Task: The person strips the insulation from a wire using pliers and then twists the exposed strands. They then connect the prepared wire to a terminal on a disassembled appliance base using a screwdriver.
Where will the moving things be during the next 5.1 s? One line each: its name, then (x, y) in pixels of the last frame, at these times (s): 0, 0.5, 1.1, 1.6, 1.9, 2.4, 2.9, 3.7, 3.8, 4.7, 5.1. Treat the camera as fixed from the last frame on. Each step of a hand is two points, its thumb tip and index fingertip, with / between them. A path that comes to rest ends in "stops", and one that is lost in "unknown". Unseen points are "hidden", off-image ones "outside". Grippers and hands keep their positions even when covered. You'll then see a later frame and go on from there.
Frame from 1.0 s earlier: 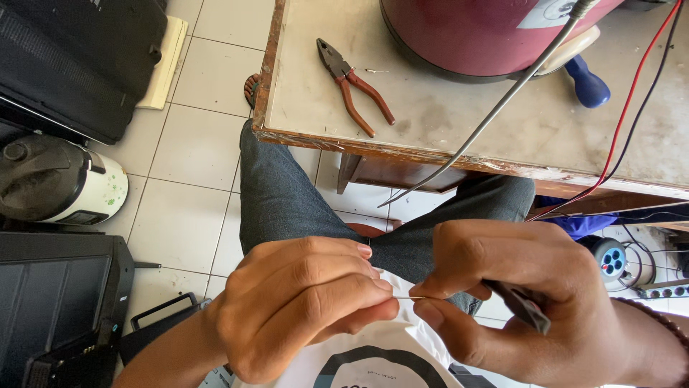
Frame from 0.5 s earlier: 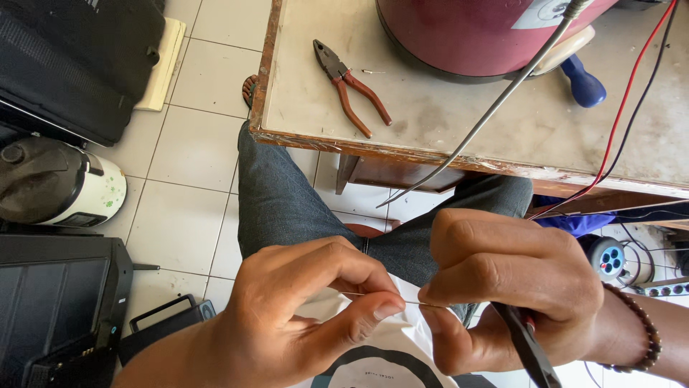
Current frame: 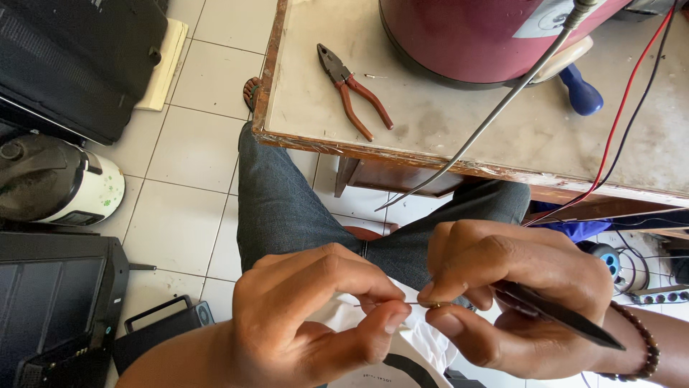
short thin metal wire: (407, 303) (413, 300) (410, 289) (415, 296) (423, 289) (411, 293) (399, 297) outside outside outside outside
red-handled wire cutters: (540, 305) (545, 303) (542, 280) (542, 287) (517, 285) (496, 331) (461, 286) (388, 108) (391, 104) (426, 60) (426, 60)
left hand: (402, 300)/(390, 298) (405, 301)/(393, 295) (394, 300)/(387, 289) (404, 298)/(397, 293) (425, 301)/(417, 279) (407, 320)/(413, 287) (394, 299)/(403, 284) outside outside outside outside
right hand: (435, 318)/(427, 298) (435, 307)/(430, 292) (432, 282)/(427, 271) (435, 302)/(437, 283) (427, 279)/(440, 294) (423, 273)/(431, 270) (509, 226)/(451, 195) (389, 110)/(413, 104) (402, 84)/(403, 84) outside outside

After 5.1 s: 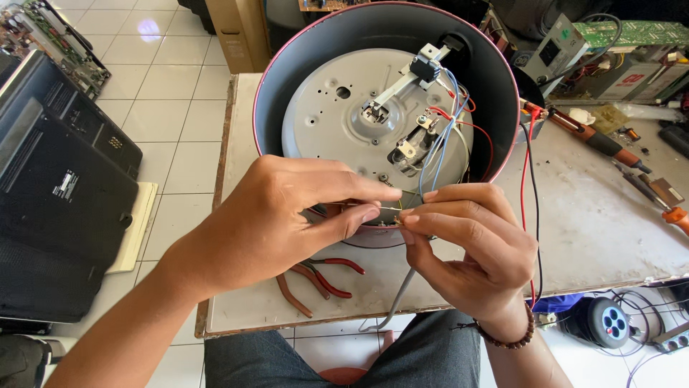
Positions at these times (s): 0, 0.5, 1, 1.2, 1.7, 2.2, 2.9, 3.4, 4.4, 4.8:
short thin metal wire: (383, 208) (395, 220) (395, 223) (391, 216) (393, 224) (394, 222) (395, 221) (395, 220) (264, 282) (266, 281)
left hand: (373, 212)/(395, 201) (376, 222)/(395, 211) (372, 223)/(397, 215) (357, 215)/(393, 211) (363, 220)/(397, 214) (369, 223)/(400, 217) (374, 219)/(397, 211) (372, 217)/(397, 211) (263, 281)/(266, 257) (269, 283)/(262, 249)
right hand: (404, 220)/(411, 222) (408, 221)/(412, 229) (405, 222)/(416, 228) (403, 225)/(417, 220) (399, 226)/(415, 220) (398, 224)/(412, 218) (400, 224)/(415, 218) (399, 225)/(413, 219) (323, 321)/(310, 295) (327, 297)/(330, 270)

